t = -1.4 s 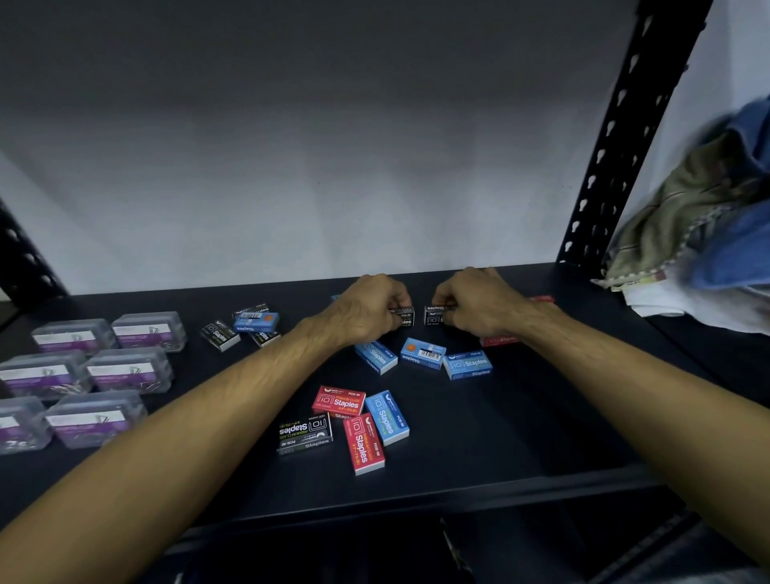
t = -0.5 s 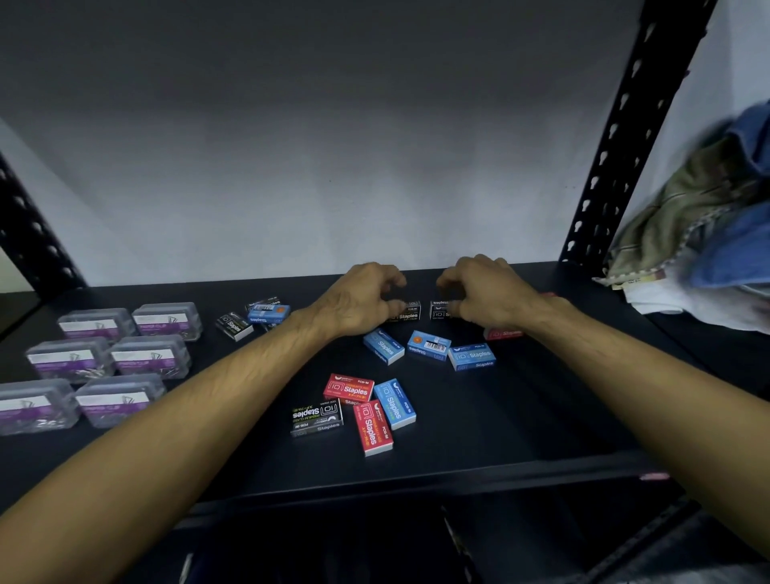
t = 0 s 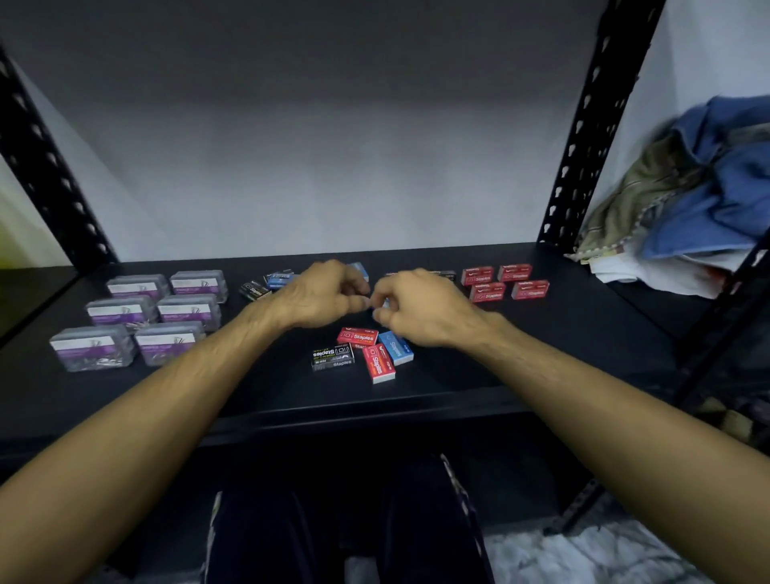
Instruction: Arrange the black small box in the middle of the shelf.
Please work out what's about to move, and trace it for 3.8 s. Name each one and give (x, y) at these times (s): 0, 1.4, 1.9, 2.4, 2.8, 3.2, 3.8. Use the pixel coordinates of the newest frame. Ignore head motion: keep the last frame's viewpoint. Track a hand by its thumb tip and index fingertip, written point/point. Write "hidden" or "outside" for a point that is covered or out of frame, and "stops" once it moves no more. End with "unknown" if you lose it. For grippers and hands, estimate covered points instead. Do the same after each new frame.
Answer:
red staples box: (357, 337) (347, 324) (458, 299) (509, 307) (504, 310) stops
red staples box: (379, 362) (380, 352) (515, 300) (551, 303) (539, 306) stops
left hand: (370, 302)/(367, 297) (349, 330)/(352, 325) (454, 308)/(457, 302) (506, 315)/(508, 308) (501, 315)/(501, 307) (506, 316)/(504, 308) (462, 292)/(455, 278)
right hand: (375, 308)/(374, 310) (378, 358)/(374, 345) (515, 305)/(512, 301) (559, 305)/(548, 300) (550, 307)/(535, 305) (548, 306)/(533, 301) (536, 279)/(535, 265)

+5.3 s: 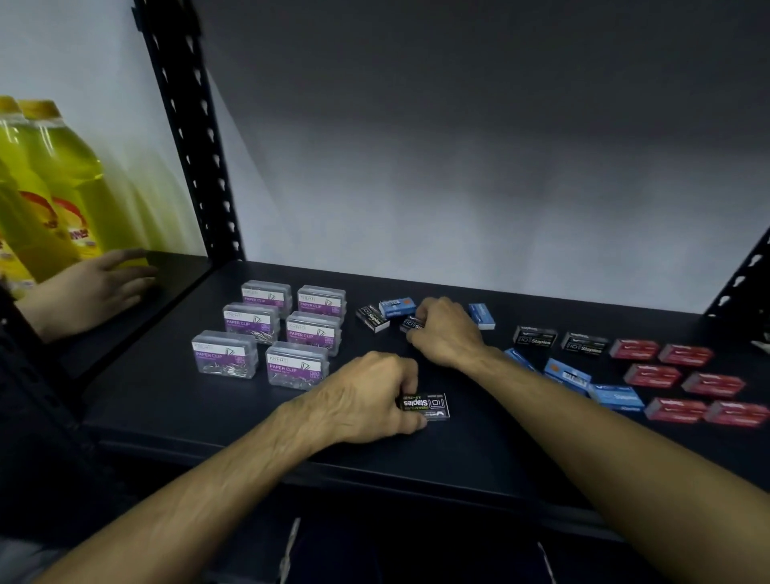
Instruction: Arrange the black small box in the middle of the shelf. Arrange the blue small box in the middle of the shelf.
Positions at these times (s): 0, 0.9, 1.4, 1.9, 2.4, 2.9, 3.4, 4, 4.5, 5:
black staples box: (426, 407) (429, 401) (437, 371) (427, 376) (420, 380) (497, 344) (554, 341) (550, 360) (551, 357) (560, 357)
black staples box: (411, 324) (457, 364) (482, 376) (482, 378) (486, 376) (570, 339) (595, 346) (596, 368) (595, 365) (605, 366)
left hand: (428, 416)/(411, 394) (440, 415)/(442, 389) (441, 376)/(457, 352) (423, 377)/(435, 372) (405, 381)/(429, 374) (486, 347)/(496, 338) (544, 340)/(554, 335) (539, 359)/(550, 355) (541, 354)/(551, 347) (559, 351)/(563, 336)
right hand: (410, 330)/(418, 317) (455, 371)/(448, 355) (481, 380)/(473, 366) (481, 381)/(473, 365) (489, 377)/(476, 361) (570, 342)/(558, 332) (609, 351)/(597, 341) (597, 368)/(582, 361) (596, 363)/(583, 355) (612, 360)/(601, 346)

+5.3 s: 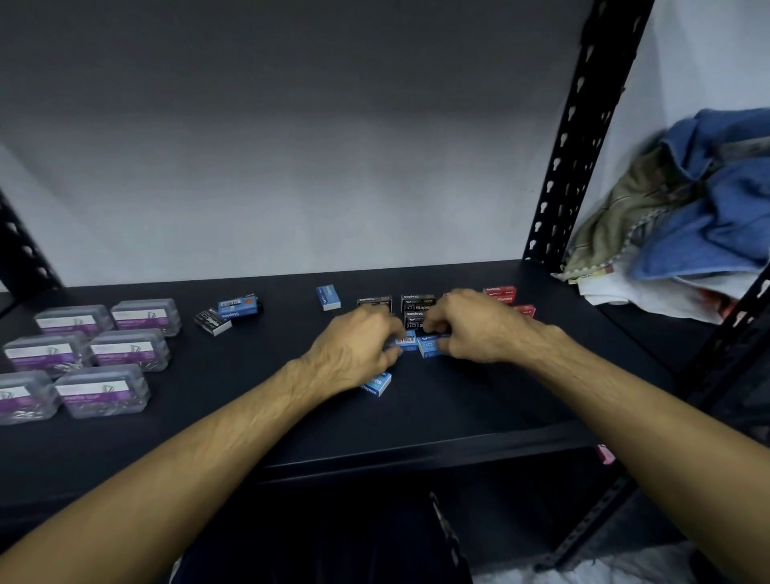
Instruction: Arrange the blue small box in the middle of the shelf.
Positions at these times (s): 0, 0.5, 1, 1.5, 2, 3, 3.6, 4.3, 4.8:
blue staples box: (405, 341) (404, 347) (387, 362) (377, 358) (377, 358) (246, 331) (246, 339) (247, 324) (253, 326)
blue staples box: (431, 346) (431, 357) (416, 370) (422, 361) (422, 360) (293, 344) (290, 335) (294, 312) (297, 313)
left hand: (401, 344)/(405, 332) (401, 350)/(398, 342) (385, 363)/(383, 352) (366, 362)/(387, 342) (377, 365)/(382, 352) (245, 334)/(249, 325) (244, 342)/(250, 331) (247, 328)/(246, 321) (249, 330)/(251, 322)
right hand: (437, 340)/(426, 333) (434, 362)/(423, 345) (423, 376)/(417, 362) (432, 363)/(416, 347) (426, 366)/(418, 353) (299, 327)/(277, 326) (299, 337)/(281, 325) (299, 320)/(270, 297) (300, 312)/(280, 306)

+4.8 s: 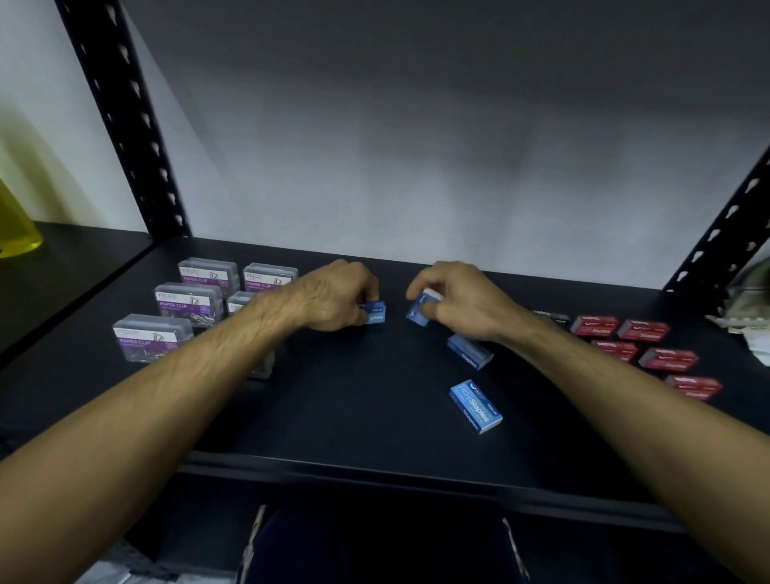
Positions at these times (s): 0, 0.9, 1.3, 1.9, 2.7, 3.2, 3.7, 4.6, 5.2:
blue staples box: (360, 287) (360, 287) (360, 287) (360, 287) (362, 286) (360, 279) (368, 272) (381, 353) (384, 352)
blue staples box: hidden hidden hidden hidden (445, 295) (431, 289) (438, 271) (433, 347) (433, 346)
left hand: (368, 315)/(371, 307) (380, 308)/(385, 301) (381, 296)/(385, 282) (335, 279)/(339, 260) (353, 297)/(362, 277) (353, 283)/(356, 277) (358, 273)/(367, 269) (365, 356)/(385, 341) (383, 353)/(389, 343)
right hand: (424, 307)/(405, 297) (442, 306)/(423, 297) (439, 306)/(424, 295) (401, 272)/(392, 271) (430, 288)/(458, 282) (432, 299)/(440, 288) (437, 281)/(436, 270) (443, 357)/(422, 333) (438, 358)/(426, 347)

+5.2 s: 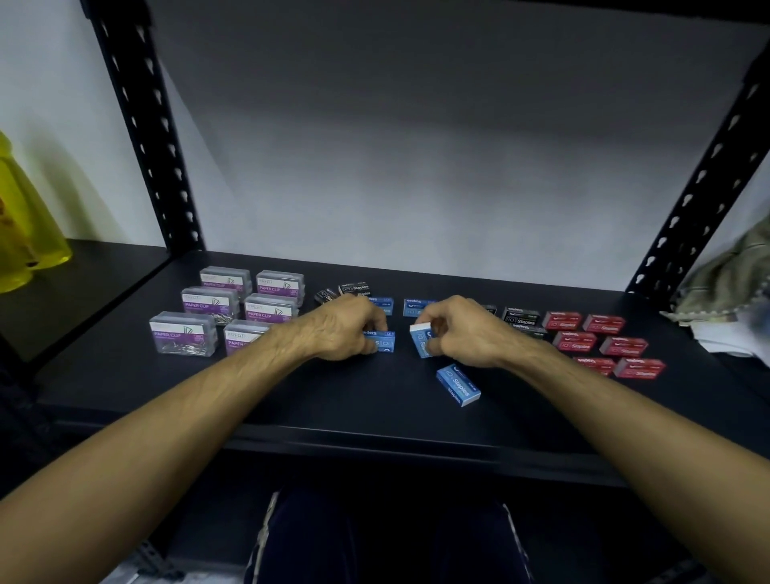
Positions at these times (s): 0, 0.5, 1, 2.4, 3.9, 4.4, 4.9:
black staples box: (326, 296) hidden hidden hidden (342, 296) (345, 287) (385, 259)
black staples box: (354, 289) (354, 289) (354, 289) hidden (365, 285) (376, 281) (439, 263)
blue staples box: (380, 342) (360, 333) (367, 333) (377, 321) stops
left hand: (379, 344)/(384, 336) (359, 339)/(381, 318) (361, 334)/(376, 318) (377, 306)/(384, 295) (335, 309)/(346, 291) (336, 303)/(342, 286) (377, 278)/(389, 266)
right hand: (427, 346)/(416, 337) (423, 347)/(407, 340) (425, 328)/(417, 320) (416, 317)/(415, 306) (366, 293)/(362, 281) (381, 292)/(375, 283) (442, 276)/(433, 264)

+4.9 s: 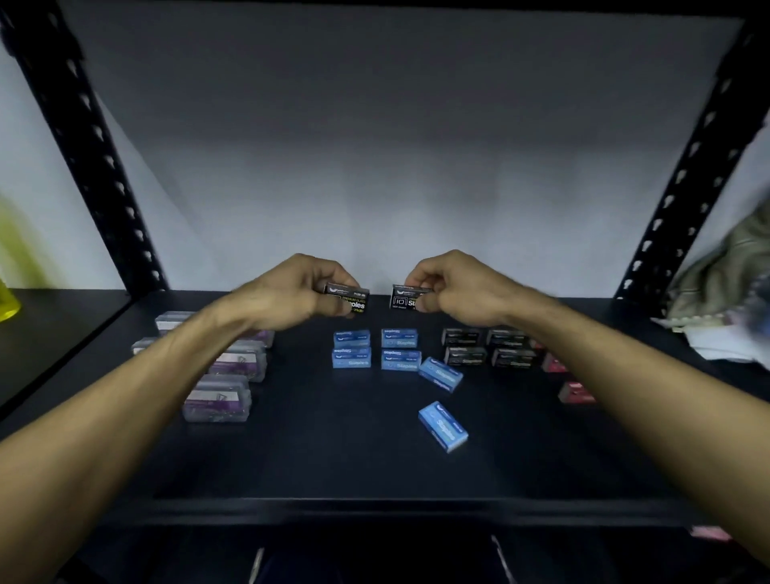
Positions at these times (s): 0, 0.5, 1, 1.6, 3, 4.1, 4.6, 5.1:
black staples box: (348, 299) (476, 353) (492, 380) (481, 380) hidden hidden hidden hidden
black staples box: (408, 297) (554, 352) (544, 385) (534, 388) hidden (532, 392) stops
blue staples box: (440, 374) (440, 374) hidden hidden (416, 369) (410, 400) (413, 407) (402, 375)
blue staples box: (443, 426) (443, 426) (443, 426) (443, 426) (430, 428) (343, 419) (343, 413) (348, 376)
left hand: (345, 315)/(358, 300) (472, 359)/(478, 351) (492, 387)/(495, 373) (478, 384)/(481, 375) (439, 444)/(436, 412) (354, 440)/(345, 413) (347, 421)/(348, 409) (347, 379)/(347, 373)
right hand: (415, 306)/(405, 294) (553, 353)/(542, 341) (548, 383)/(531, 369) (537, 384)/(518, 364) (420, 369)/(414, 355) (405, 410)/(402, 388) (404, 410)/(405, 397) (401, 374)/(395, 357)

